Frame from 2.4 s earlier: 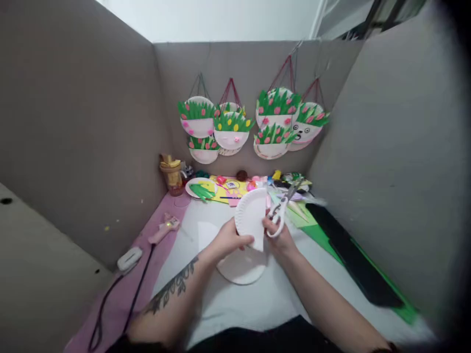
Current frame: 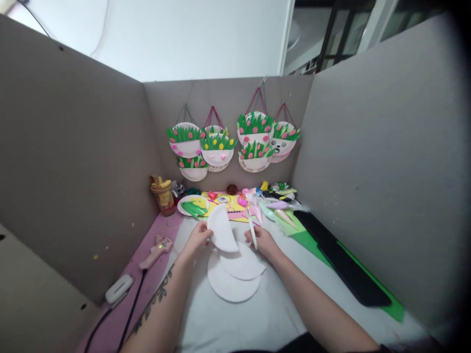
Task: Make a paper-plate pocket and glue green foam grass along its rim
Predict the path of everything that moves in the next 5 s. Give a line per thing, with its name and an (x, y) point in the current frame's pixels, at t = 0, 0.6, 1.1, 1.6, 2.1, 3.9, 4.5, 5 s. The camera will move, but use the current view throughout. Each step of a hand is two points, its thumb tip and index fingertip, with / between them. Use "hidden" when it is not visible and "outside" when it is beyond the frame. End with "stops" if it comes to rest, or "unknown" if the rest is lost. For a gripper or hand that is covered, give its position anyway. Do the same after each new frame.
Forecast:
white-handled scissors: (251, 225) (256, 218) (256, 217) (259, 215) (271, 210) (181, 228) stops
white paper plate half: (222, 228) (224, 222) (214, 218) (224, 227) (236, 225) (209, 217) (233, 233) (235, 239)
left hand: (214, 231)/(211, 228) (218, 230)/(215, 222) (221, 227)/(218, 222) (232, 232)/(231, 227) (221, 227)/(217, 231) (202, 219)/(201, 212) (227, 236)/(227, 226) (231, 240)/(235, 236)
right hand: (244, 233)/(248, 235) (243, 234)/(246, 231) (245, 230)/(246, 231) (244, 233)/(247, 229) (257, 224)/(261, 226) (218, 211)/(217, 208) (245, 228)/(245, 232) (241, 233)/(238, 231)

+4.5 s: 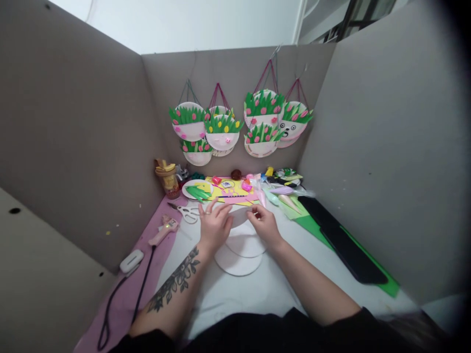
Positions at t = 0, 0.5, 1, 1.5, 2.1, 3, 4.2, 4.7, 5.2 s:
left hand: (231, 219)/(231, 209) (234, 222)/(239, 219) (235, 222)/(238, 222) (233, 221)/(235, 220) (232, 221)/(235, 218) (233, 219)/(234, 217) (236, 220)/(236, 219) (236, 220)/(235, 220) (234, 219)/(232, 220)
right hand: (248, 212)/(249, 215) (245, 217)/(242, 214) (244, 217)/(240, 217) (245, 216)/(242, 215) (244, 216)/(241, 215) (244, 216)/(242, 214) (245, 215)/(242, 211) (242, 220)/(238, 214) (240, 219)/(241, 221)

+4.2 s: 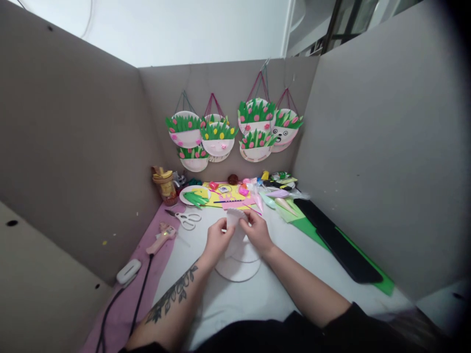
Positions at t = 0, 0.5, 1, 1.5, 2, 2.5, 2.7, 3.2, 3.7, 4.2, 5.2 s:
white paper plate half: (235, 224) (232, 223) (230, 223) (231, 223) (231, 227) (231, 225) (228, 217) (234, 225) (230, 223) (231, 222) (225, 217)
left hand: (234, 225)/(234, 223) (234, 225)/(233, 225) (231, 223)/(230, 225) (232, 223)/(229, 219) (227, 220)/(226, 218) (221, 212)/(225, 213) (224, 216)/(221, 218) (233, 220)/(233, 220) (226, 216)/(225, 220) (225, 216)/(224, 219) (222, 217)/(218, 218)
right hand: (243, 220)/(240, 216) (239, 224)/(235, 219) (238, 224)/(239, 226) (237, 225)/(238, 227) (239, 225)/(242, 230) (249, 225)/(241, 221) (251, 215)/(245, 206) (237, 235)/(237, 242) (235, 232)/(236, 236) (234, 236)/(235, 238) (229, 238)/(230, 236)

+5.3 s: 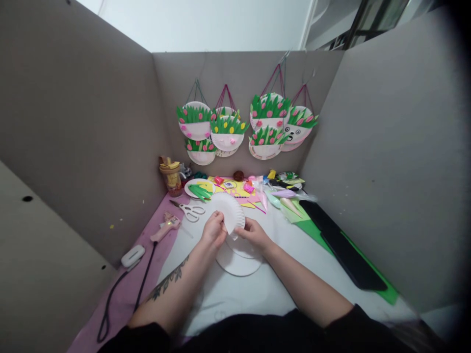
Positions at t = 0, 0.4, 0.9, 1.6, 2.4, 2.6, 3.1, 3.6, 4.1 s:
white paper plate half: (230, 212) (235, 213) (238, 215) (237, 216) (237, 220) (237, 219) (235, 224) (234, 232) (233, 236)
left hand: (226, 210)/(223, 212) (236, 214)/(235, 212) (238, 217)/(240, 213) (236, 218)/(239, 213) (236, 221)/(241, 216) (235, 220)/(238, 211) (236, 225)/(241, 216) (236, 231)/(244, 222) (234, 234)/(243, 226)
right hand: (235, 229)/(234, 226) (238, 228)/(238, 229) (241, 229)/(237, 226) (241, 227)/(237, 222) (243, 224)/(241, 222) (241, 225)/(242, 226) (242, 228)/(239, 226) (244, 231)/(239, 229) (245, 231)/(239, 228)

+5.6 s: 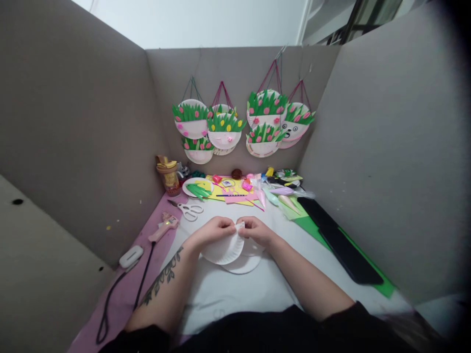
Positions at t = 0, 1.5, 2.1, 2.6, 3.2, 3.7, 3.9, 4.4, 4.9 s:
white paper plate half: (225, 245) (230, 239) (233, 234) (234, 221) (236, 205) (236, 206) (235, 205) (236, 205) (238, 216)
left hand: (237, 230)/(232, 236) (237, 219)/(234, 225) (237, 221)/(238, 220) (234, 223)/(233, 214) (219, 205)/(218, 202) (225, 210)/(222, 203) (224, 210)/(222, 204) (226, 212)/(223, 203) (232, 224)/(233, 213)
right hand: (238, 233)/(238, 233) (241, 224)/(233, 222) (241, 222)/(235, 220) (243, 216)/(240, 212) (247, 210)/(248, 204) (247, 210)/(248, 205) (247, 210)/(247, 206) (249, 210)/(250, 202) (246, 213)/(241, 213)

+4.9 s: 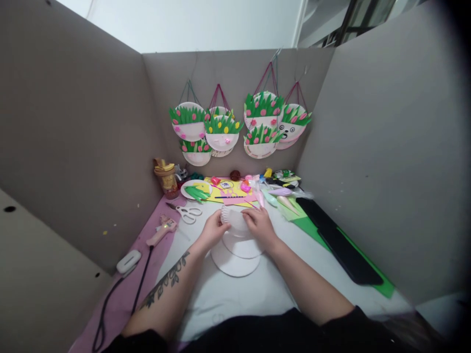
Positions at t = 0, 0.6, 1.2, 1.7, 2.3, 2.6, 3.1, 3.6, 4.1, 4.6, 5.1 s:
white paper plate half: (236, 219) (235, 219) (234, 217) (243, 201) (239, 205) (240, 208) (241, 214) (239, 218) (239, 225) (243, 235) (242, 241)
left hand: (230, 227)/(231, 215) (230, 225)/(230, 218) (226, 217)/(227, 217) (224, 220)/(232, 212) (234, 219)/(233, 218) (236, 221)/(234, 221) (235, 223)/(233, 223) (235, 222)/(235, 219) (235, 222)/(232, 223) stops
right hand: (244, 216)/(239, 216) (239, 222)/(238, 215) (241, 218)/(242, 210) (244, 214)/(248, 222) (240, 220)/(237, 215) (239, 221)/(235, 218) (239, 221)/(236, 215) (240, 224)/(236, 218) (239, 224)/(236, 220) (239, 226)/(235, 221) (238, 225)/(236, 224)

